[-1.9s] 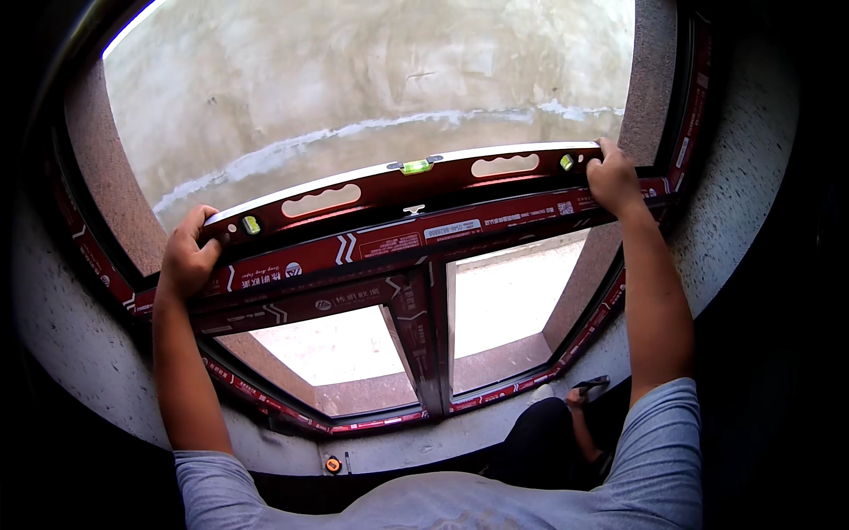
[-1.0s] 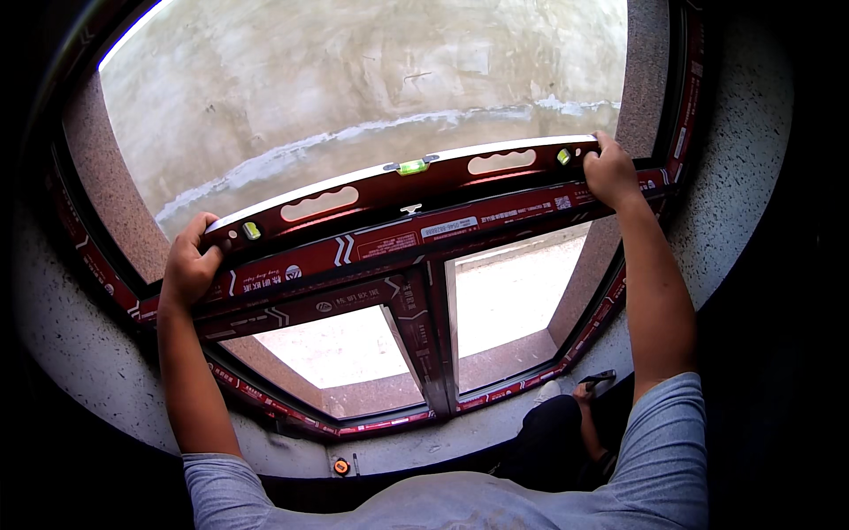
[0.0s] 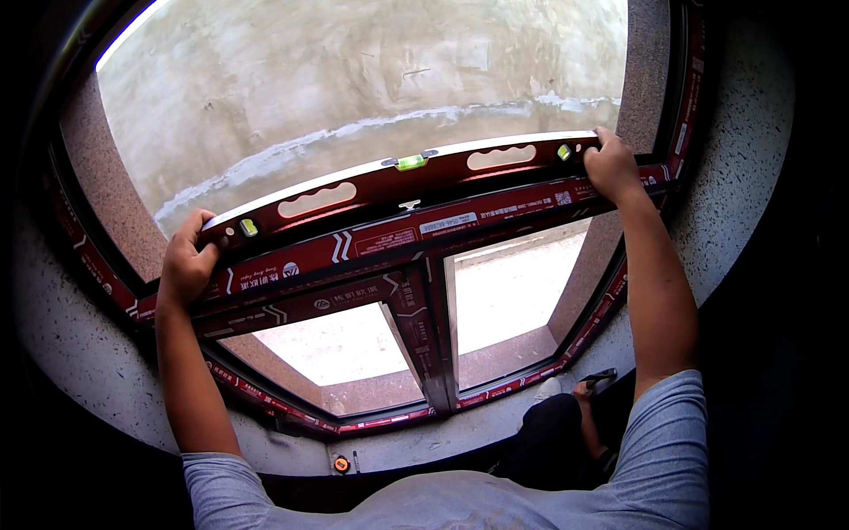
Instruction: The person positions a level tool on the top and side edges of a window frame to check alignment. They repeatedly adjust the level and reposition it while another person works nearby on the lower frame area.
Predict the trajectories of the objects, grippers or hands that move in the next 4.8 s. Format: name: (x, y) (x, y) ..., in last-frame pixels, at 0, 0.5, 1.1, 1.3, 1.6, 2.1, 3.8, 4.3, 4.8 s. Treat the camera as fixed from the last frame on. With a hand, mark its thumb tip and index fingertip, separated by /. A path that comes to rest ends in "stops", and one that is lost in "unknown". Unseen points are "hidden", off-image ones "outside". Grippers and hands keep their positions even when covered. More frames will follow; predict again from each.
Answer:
red-orange spirit level: (410, 176) (410, 175) (411, 175) (410, 174) (410, 174) (411, 174) (417, 169) (422, 163) (439, 152)

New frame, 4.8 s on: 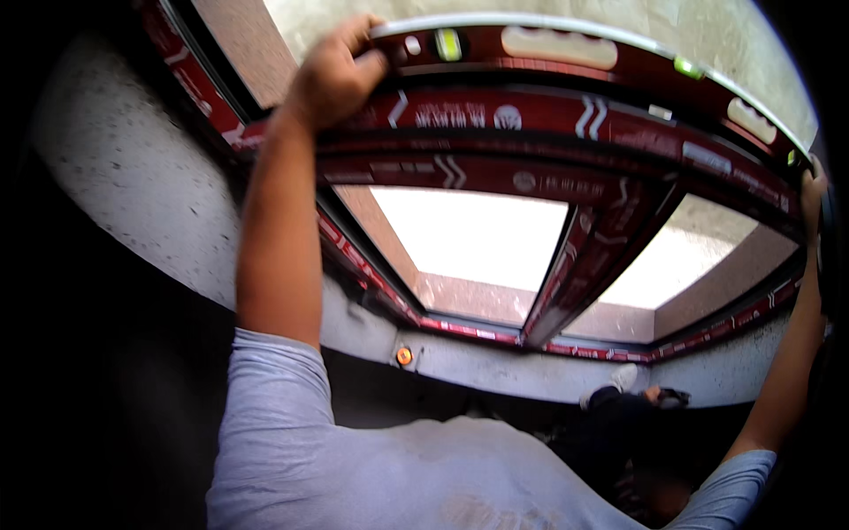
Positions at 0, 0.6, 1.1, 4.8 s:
red-orange spirit level: (679, 79) (699, 102) (731, 172) (657, 364)
left hand: (393, 54)/(404, 39) (438, 56)/(427, 43) (379, 80)/(396, 52) (335, 290)/(336, 282)

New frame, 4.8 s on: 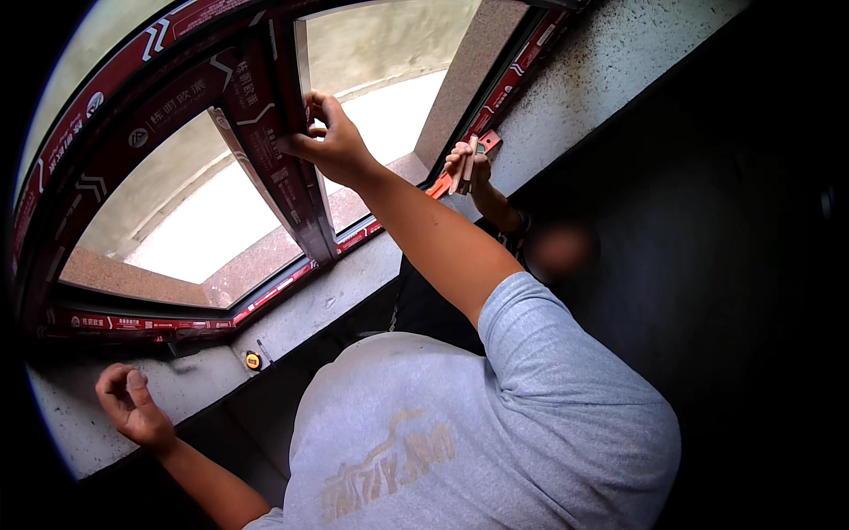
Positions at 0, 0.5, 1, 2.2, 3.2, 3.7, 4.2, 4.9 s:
small bunch of wooden shims: (464, 170) (464, 170) (468, 156) (335, 292) (310, 284) (332, 304) (303, 302) (303, 302)
wooden wedge shim: hidden hidden hidden (324, 296) (292, 310) (283, 353) (254, 337) (252, 336)
left hand: (127, 376)/(123, 369) (68, 377)/(41, 337) (249, 293)/(236, 276) (324, 293)/(333, 287) (284, 324)/(285, 324) (288, 354)/(291, 361) (261, 345)/(257, 346) (259, 342)/(255, 340)
right hand: (282, 144)/(302, 98) (474, 151)/(499, 145) (458, 165)/(464, 151) (344, 295)/(338, 284) (324, 284)/(324, 283) (334, 302)/(342, 302) (321, 294)/(324, 288) (374, 305)/(381, 301)

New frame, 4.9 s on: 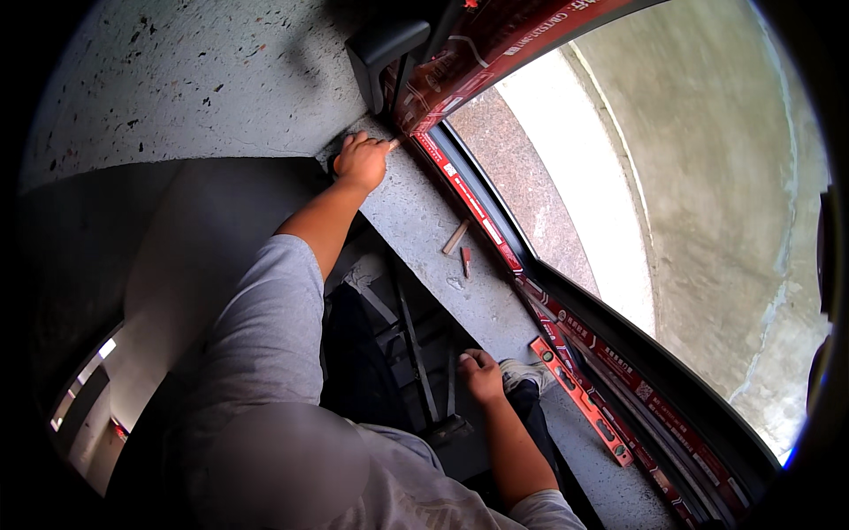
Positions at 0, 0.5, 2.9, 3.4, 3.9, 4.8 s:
left hand: (381, 157)/(382, 149) (394, 185)/(382, 178) unknown
right hand: (463, 356)/(465, 355) (495, 378)/(495, 372) (721, 451)/(728, 434) (695, 419)/(704, 387) (693, 415)/(702, 386) (678, 409)/(682, 380)

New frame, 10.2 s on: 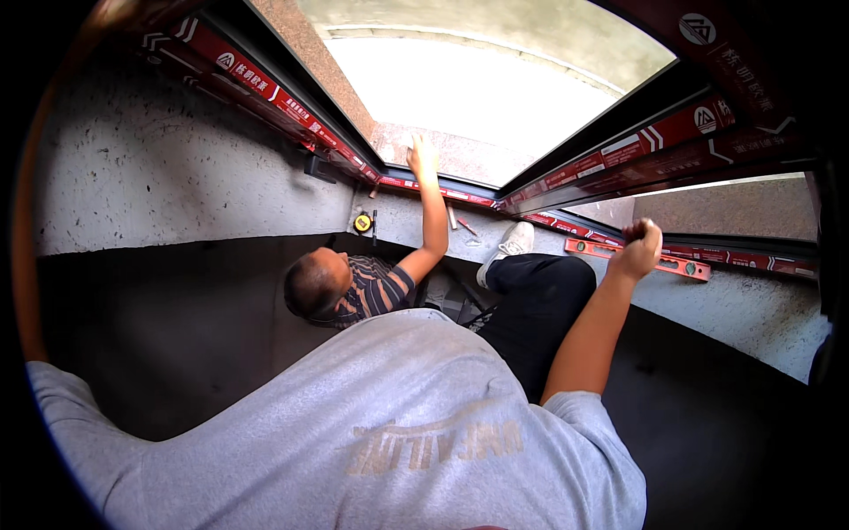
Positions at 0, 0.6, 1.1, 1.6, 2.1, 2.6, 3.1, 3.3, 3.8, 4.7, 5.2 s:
red-orange spirit level: (637, 260) (637, 260) (637, 260) (637, 260) (637, 260) (645, 253) (623, 276) (641, 296) hidden hidden hidden
right hand: (649, 223)/(642, 223) (649, 285)/(646, 291) (647, 262)/(644, 275) (643, 247)/(634, 255) (649, 248)/(640, 250) (666, 253)/(659, 257) (616, 267)/(616, 268) (633, 289)/(636, 290) unknown

